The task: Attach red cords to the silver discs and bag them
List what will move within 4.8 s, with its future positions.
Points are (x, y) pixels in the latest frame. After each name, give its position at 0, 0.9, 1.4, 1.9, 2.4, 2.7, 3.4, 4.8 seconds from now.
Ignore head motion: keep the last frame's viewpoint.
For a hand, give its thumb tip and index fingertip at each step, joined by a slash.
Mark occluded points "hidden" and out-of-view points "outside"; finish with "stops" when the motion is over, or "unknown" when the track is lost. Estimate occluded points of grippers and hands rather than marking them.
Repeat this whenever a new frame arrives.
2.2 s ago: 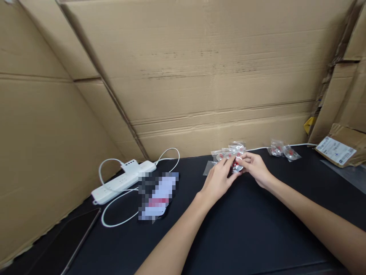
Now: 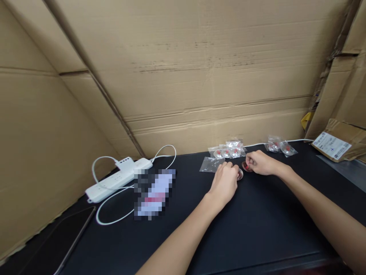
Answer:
silver disc: (240, 174) (241, 173) (240, 174) (239, 175) (239, 177) (239, 178) (241, 177) (231, 164)
silver disc: (246, 166) (242, 163) (242, 163) (242, 163) (242, 163) (242, 163) (244, 163) (240, 152)
red cord: hidden hidden hidden hidden hidden (238, 178) (237, 172) (251, 186)
red cord: (246, 165) (247, 164) (246, 163) (247, 163) (246, 163) (247, 163) (248, 163) (255, 177)
right hand: (252, 165)/(249, 168) (253, 165)/(242, 167) (250, 165)/(242, 167) (249, 165)/(242, 167) (250, 164)/(243, 167) (250, 164)/(242, 166) (252, 164)/(247, 165) (241, 152)/(238, 153)

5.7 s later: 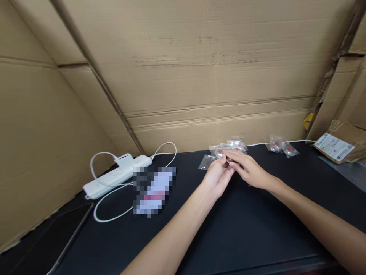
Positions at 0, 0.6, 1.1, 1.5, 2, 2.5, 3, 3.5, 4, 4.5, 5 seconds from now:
silver disc: (228, 162) (232, 158) (235, 159) (234, 158) (234, 159) (234, 159) (230, 159) (228, 163) (230, 161) (234, 163) (234, 164)
silver disc: (230, 159) (235, 156) (237, 157) (237, 156) (237, 157) (236, 158) (236, 158) (246, 159) (247, 160) hidden hidden
red cord: (250, 186) (250, 186) (250, 186) (250, 186) (250, 186) (250, 186) (250, 186) (250, 186) (251, 185) (246, 158) (236, 161)
left hand: (226, 154)/(232, 151) (230, 149)/(237, 149) (233, 154)/(236, 154) (233, 154)/(236, 154) (233, 154)/(236, 154) (234, 155)/(236, 155) (232, 159)/(235, 156) (231, 162)/(230, 161) (230, 161)/(231, 158) (233, 163)/(238, 159) (235, 164)/(240, 160)
right hand: (230, 164)/(221, 154) (231, 163)/(228, 150) (231, 167)/(227, 152) (233, 166)/(228, 152) (234, 165)/(229, 153) (235, 165)/(231, 153) (235, 162)/(232, 153) (247, 164)/(248, 165) (252, 188)/(251, 184) (245, 161)/(248, 158) (238, 163)/(237, 163)

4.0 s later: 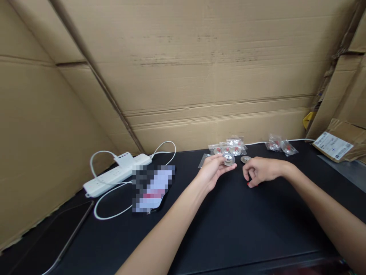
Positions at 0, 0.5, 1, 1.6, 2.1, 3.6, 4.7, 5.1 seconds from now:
red cord: (249, 183) (244, 157) (234, 160) (236, 159) (237, 159) (230, 160) (226, 163) (231, 161)
left hand: (229, 159)/(230, 157) (232, 162)/(236, 158) (234, 163)/(238, 159) (233, 163)/(237, 158) (234, 163)/(239, 157) (232, 161)/(232, 157) (225, 162)/(223, 158) (231, 156)/(229, 161)
right hand: (251, 187)/(250, 183) (244, 160)/(247, 157) (236, 162)/(235, 162) (235, 161)/(233, 160) (237, 160)/(235, 163) (234, 162)/(230, 162) (231, 168)/(229, 155) (231, 169)/(228, 157)

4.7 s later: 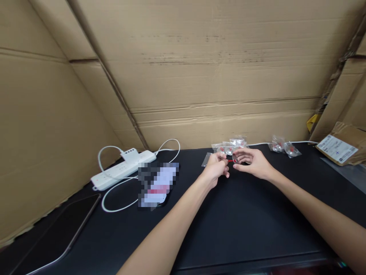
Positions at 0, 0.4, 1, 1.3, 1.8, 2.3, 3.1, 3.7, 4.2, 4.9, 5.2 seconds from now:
silver disc: (235, 158) (237, 160) (237, 170) stops
silver disc: hidden hidden (249, 159) (249, 159) (248, 162) (239, 155) (235, 154) (236, 155) (237, 155) (236, 157) (236, 157)
red cord: hidden hidden (257, 175) (254, 158) (250, 159) (243, 148) (238, 155) (241, 156) (244, 156) (242, 158) (237, 157)
left hand: (229, 161)/(227, 157) (235, 156)/(233, 160) (237, 169)/(236, 172) (237, 169)/(234, 170) (236, 165)/(233, 166) (241, 158)/(242, 157) (240, 160)/(239, 157) (240, 160)/(238, 157) (242, 163)/(241, 158) (238, 159)/(243, 160) (236, 157)/(236, 159)
right hand: (235, 167)/(233, 154) (235, 168)/(232, 156) (259, 177)/(258, 175) (254, 162)/(254, 164) (251, 159)/(250, 160) (242, 150)/(244, 150) (239, 158)/(234, 158) (241, 156)/(237, 157) (241, 156)/(239, 159) (240, 158)/(237, 161) (238, 158)/(234, 158)

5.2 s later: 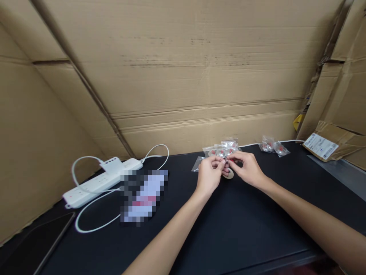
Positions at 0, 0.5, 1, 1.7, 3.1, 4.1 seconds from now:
silver disc: (229, 174) (229, 174) (229, 174) (229, 174) (222, 158) (226, 159)
silver disc: (226, 161) (227, 160) (227, 170) (237, 155) (225, 156) (230, 155)
red cord: (228, 160) (228, 160) (226, 161) (237, 155) (229, 151) (230, 154)
right hand: (229, 161)/(226, 162) (227, 166)/(227, 156) (228, 165)/(229, 156) (236, 154)/(237, 155) (229, 163)/(223, 154) (231, 153)/(230, 152)

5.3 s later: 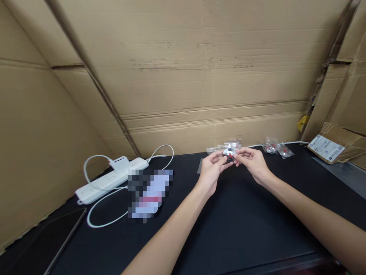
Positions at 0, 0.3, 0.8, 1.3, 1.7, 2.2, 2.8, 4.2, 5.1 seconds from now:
clear plastic bag: (200, 167) (200, 167) (200, 167) (200, 167) (200, 167) (200, 167) (214, 165) (222, 156) (218, 152)
left hand: (230, 156)/(230, 152) (232, 157)/(230, 153) (232, 158)/(230, 153) (230, 158)/(230, 154) (229, 159)/(231, 154) (230, 157)/(231, 153) (216, 171)/(214, 159) (216, 158)/(222, 149) (217, 150)/(215, 147)

